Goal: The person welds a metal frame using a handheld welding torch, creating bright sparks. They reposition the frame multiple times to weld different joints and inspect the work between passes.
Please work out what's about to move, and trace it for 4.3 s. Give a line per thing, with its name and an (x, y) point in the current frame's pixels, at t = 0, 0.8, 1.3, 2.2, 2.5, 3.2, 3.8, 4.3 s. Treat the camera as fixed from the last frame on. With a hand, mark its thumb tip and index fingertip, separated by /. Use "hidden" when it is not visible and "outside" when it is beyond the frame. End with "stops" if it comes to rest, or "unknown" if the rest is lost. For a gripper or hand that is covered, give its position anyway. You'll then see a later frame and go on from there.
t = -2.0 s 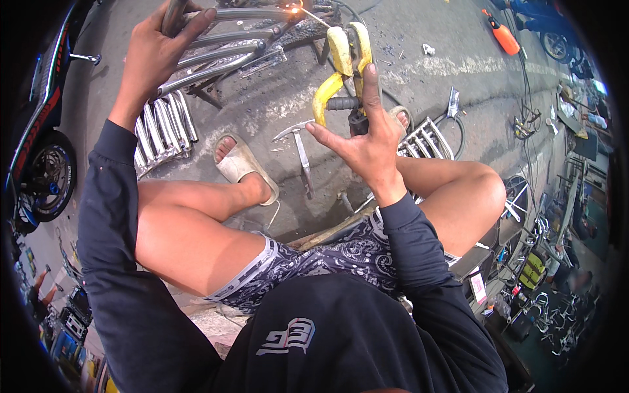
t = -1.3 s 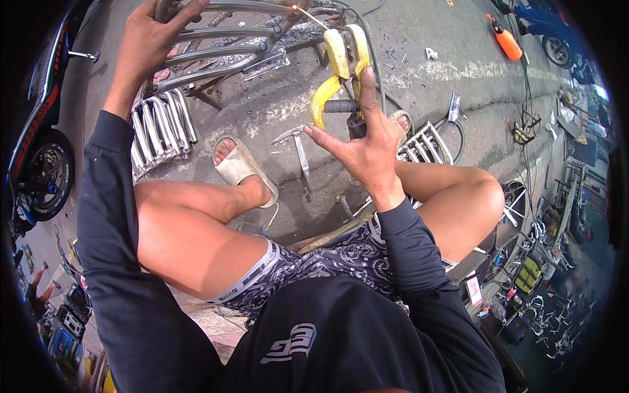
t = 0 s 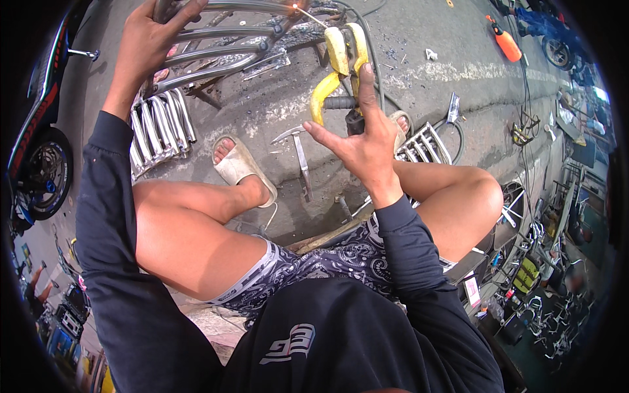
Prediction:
left hand: outside/(192, 3) (203, 1)/(190, 5) (198, 5)/(188, 7) (195, 9)/(184, 9) stops

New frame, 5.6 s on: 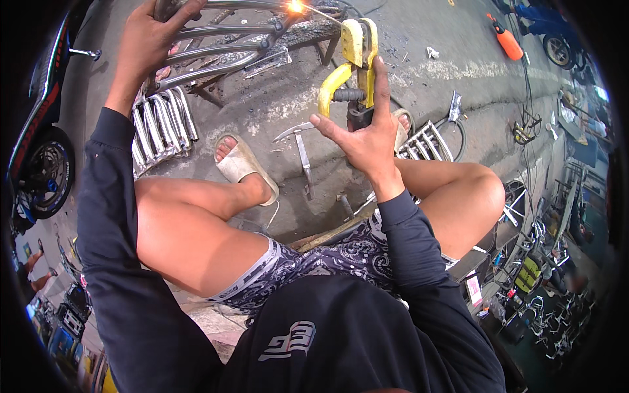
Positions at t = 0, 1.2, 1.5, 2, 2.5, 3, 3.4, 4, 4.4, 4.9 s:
chrome tubular metal frame: (221, 32) (221, 20) (206, 41) (229, 26) (257, 38) (268, 14) (249, 27) (245, 44) (246, 51) (242, 59)
yellow welding electrode holder: (354, 75) (532, 193) (513, 164) (474, 136) (466, 124) (428, 112) (316, 112) (301, 98) (301, 94) (306, 92)
left hand: (196, 4)/(187, 7) outside outside/(164, 3) outside (234, 39)/(233, 1) (249, 10)/(230, 8) (220, 37)/(210, 30) (219, 61)/(211, 51) (221, 73)/(212, 65) (213, 72)/(217, 54)
right hand: (315, 120)/(382, 59) (541, 224)/(522, 151) (494, 216)/(497, 126) (446, 152)/(461, 109) (437, 131)/(453, 106) (382, 139)/(444, 107) (286, 156)/(338, 97) (275, 143)/(319, 91) (275, 138)/(318, 85) (278, 135)/(321, 83)

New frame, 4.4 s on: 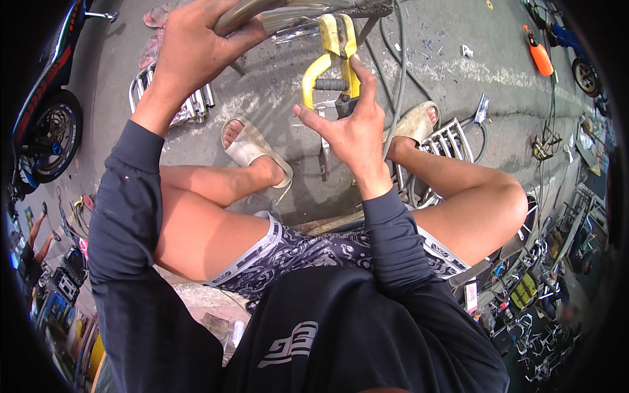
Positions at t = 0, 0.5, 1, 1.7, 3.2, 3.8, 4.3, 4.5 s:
chrome tubular metal frame: (280, 11) (275, 18) (273, 21) (256, 20) stops
yellow welding electrode holder: (335, 67) (342, 64) (342, 63) (350, 76) (343, 63) stops
left hand: (248, 31)/(240, 21) (240, 29)/(247, 10) (237, 26)/(229, 19) (226, 6)/outside (226, 22)/(214, 8) (226, 17)/(217, 5) (222, 18)/(211, 10) (221, 19)/(209, 11)
right hand: (301, 110)/(355, 60) (304, 107)/(359, 58) (310, 109)/(358, 55) (326, 120)/(369, 68) (315, 107)/(362, 55) stops

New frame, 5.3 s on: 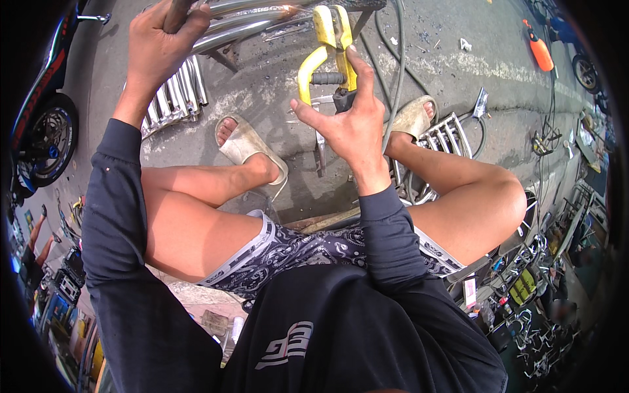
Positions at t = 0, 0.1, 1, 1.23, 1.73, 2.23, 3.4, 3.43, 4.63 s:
chrome tubular metal frame: (234, 16) (234, 16) (227, 15) (227, 14) (223, 16) (227, 8) (212, 13) stops
yellow welding electrode holder: (330, 59) (330, 59) (329, 59) (330, 60) (328, 60) (327, 58) (316, 54) stops
left hand: (199, 11)/(184, 17) (198, 12)/(183, 17) (185, 16)/(181, 19) (182, 15)/(178, 19) (177, 13)/(178, 15) (182, 3)/(179, 11) outside/(166, 11) stops
right hand: (299, 105)/(351, 52) (300, 105)/(350, 52) (296, 106)/(350, 51) (294, 107)/(350, 51) (295, 104)/(348, 53) (288, 105)/(349, 53) (284, 98)/(334, 51) stops

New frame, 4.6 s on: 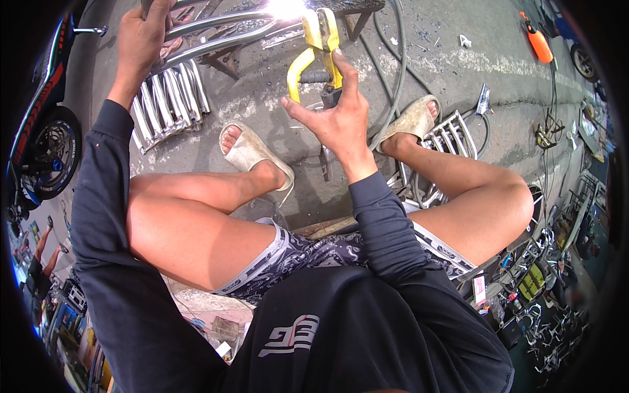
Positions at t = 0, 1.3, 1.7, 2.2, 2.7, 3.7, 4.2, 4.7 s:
chrome tubular metal frame: (210, 22) (208, 22) (207, 21) (206, 22) (213, 17) (252, 8) stops
yellow welding electrode holder: (318, 58) (318, 58) (318, 58) (318, 57) (339, 57) (346, 57) stops
left hand: (161, 3)/(163, 21) (155, 4)/(165, 10) (154, 4)/(163, 12) (151, 5)/(163, 10) outside/(166, 11) (210, 18)/(211, 2) (209, 21)/(210, 5) (209, 13)/(205, 6)
right hand: (288, 104)/(336, 56) (285, 105)/(336, 54) (284, 105)/(334, 54) (283, 103)/(334, 53) (297, 100)/(358, 55) (307, 98)/(366, 53) stops

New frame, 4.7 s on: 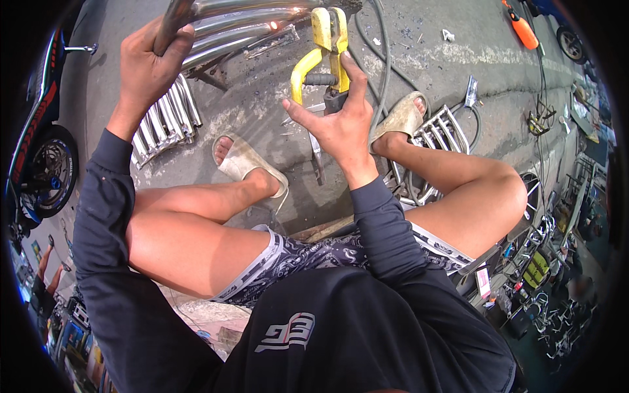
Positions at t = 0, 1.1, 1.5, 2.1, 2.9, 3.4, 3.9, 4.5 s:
chrome tubular metal frame: (230, 22) (227, 24) (222, 19) (219, 22) (217, 19) (216, 21) (216, 16) (211, 16)
yellow welding electrode holder: (324, 60) (325, 59) (320, 58) (317, 55) (318, 54) (315, 53) (316, 51) (312, 46)
left hand: (191, 30)/(186, 22) (188, 28)/(178, 31) (181, 21)/(169, 29) (178, 23)/(169, 29) (174, 22)/(168, 28) (174, 23)/(167, 29) (172, 22)/(166, 28) (165, 21)/(165, 24)
right hand: (289, 104)/(345, 54) (288, 103)/(344, 53) (287, 101)/(340, 53) (283, 99)/(335, 51) (282, 98)/(336, 50) (281, 97)/(334, 49) (280, 96)/(335, 47) (277, 93)/(330, 42)

